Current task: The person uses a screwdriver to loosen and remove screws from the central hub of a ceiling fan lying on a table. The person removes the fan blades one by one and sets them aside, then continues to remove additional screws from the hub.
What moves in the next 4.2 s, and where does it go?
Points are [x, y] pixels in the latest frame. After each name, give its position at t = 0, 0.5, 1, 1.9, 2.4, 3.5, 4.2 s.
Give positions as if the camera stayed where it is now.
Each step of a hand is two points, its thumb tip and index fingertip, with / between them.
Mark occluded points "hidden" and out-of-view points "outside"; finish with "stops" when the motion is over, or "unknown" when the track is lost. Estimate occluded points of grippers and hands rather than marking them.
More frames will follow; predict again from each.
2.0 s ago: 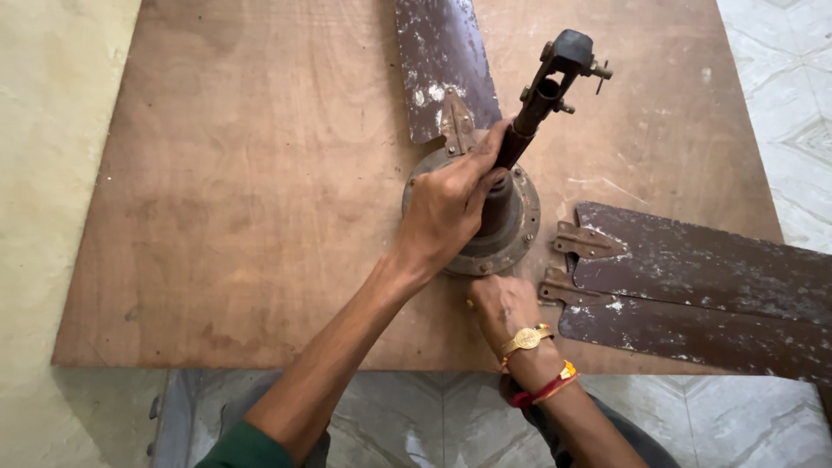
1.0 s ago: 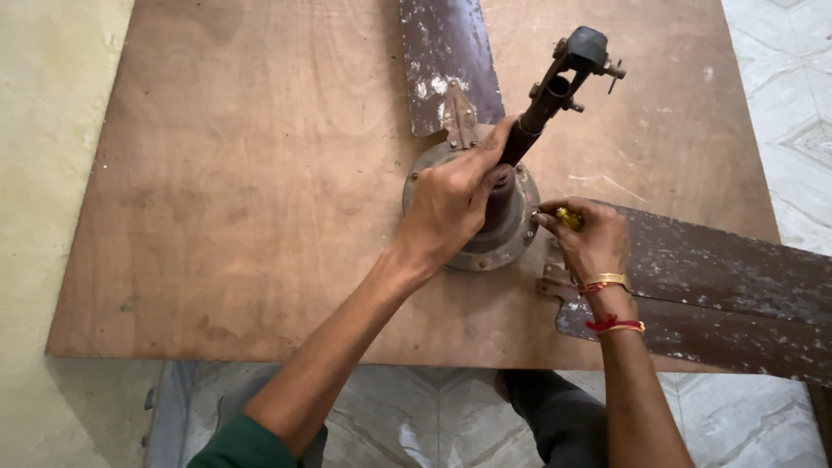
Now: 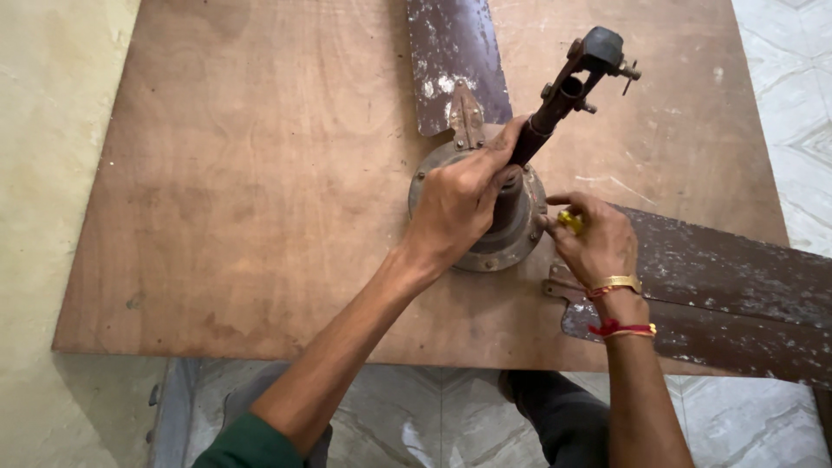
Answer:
yellow screwdriver: [569, 222] [566, 216] [560, 215] [582, 191] [577, 192] [562, 195] [562, 195]
right hand: [538, 218]/[552, 206] [538, 213]/[553, 212] [538, 212]/[555, 210] [607, 171]/[609, 156] [595, 174]/[604, 161] [577, 178]/[583, 150] [573, 177]/[579, 153]

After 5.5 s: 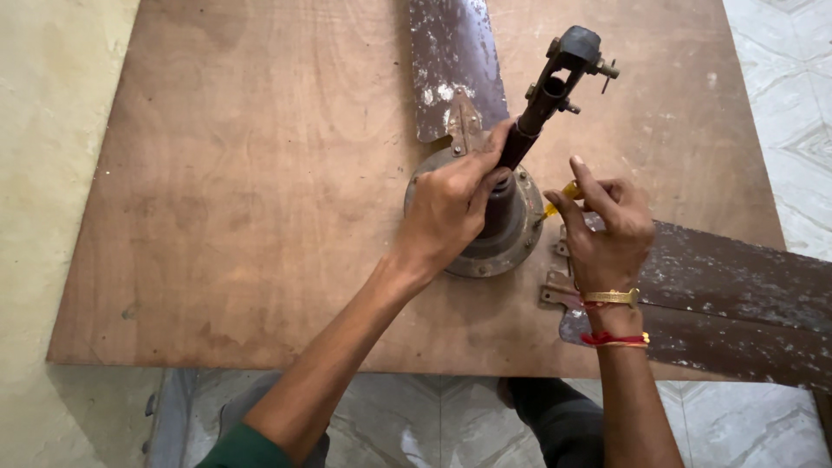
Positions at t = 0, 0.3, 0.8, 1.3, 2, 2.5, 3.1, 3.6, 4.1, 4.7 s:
yellow screwdriver: [560, 200] [556, 203] [554, 207] [555, 205] [554, 203] [561, 206] [553, 207] [554, 205] [559, 215] [556, 219]
right hand: [555, 196]/[575, 161] [558, 191]/[573, 158] [560, 186]/[573, 168] [560, 188]/[565, 159] [561, 188]/[568, 164] [558, 189]/[577, 161] [559, 188]/[566, 157] [561, 189]/[563, 167] [564, 204]/[577, 176] [557, 208]/[573, 182]

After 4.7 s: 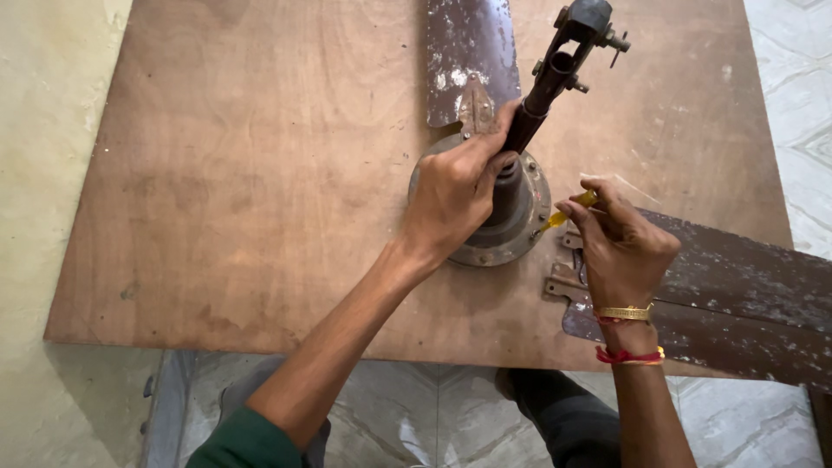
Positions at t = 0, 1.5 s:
yellow screwdriver: [568, 211] [553, 278]
right hand: [569, 200]/[587, 174] [554, 262]/[557, 242]

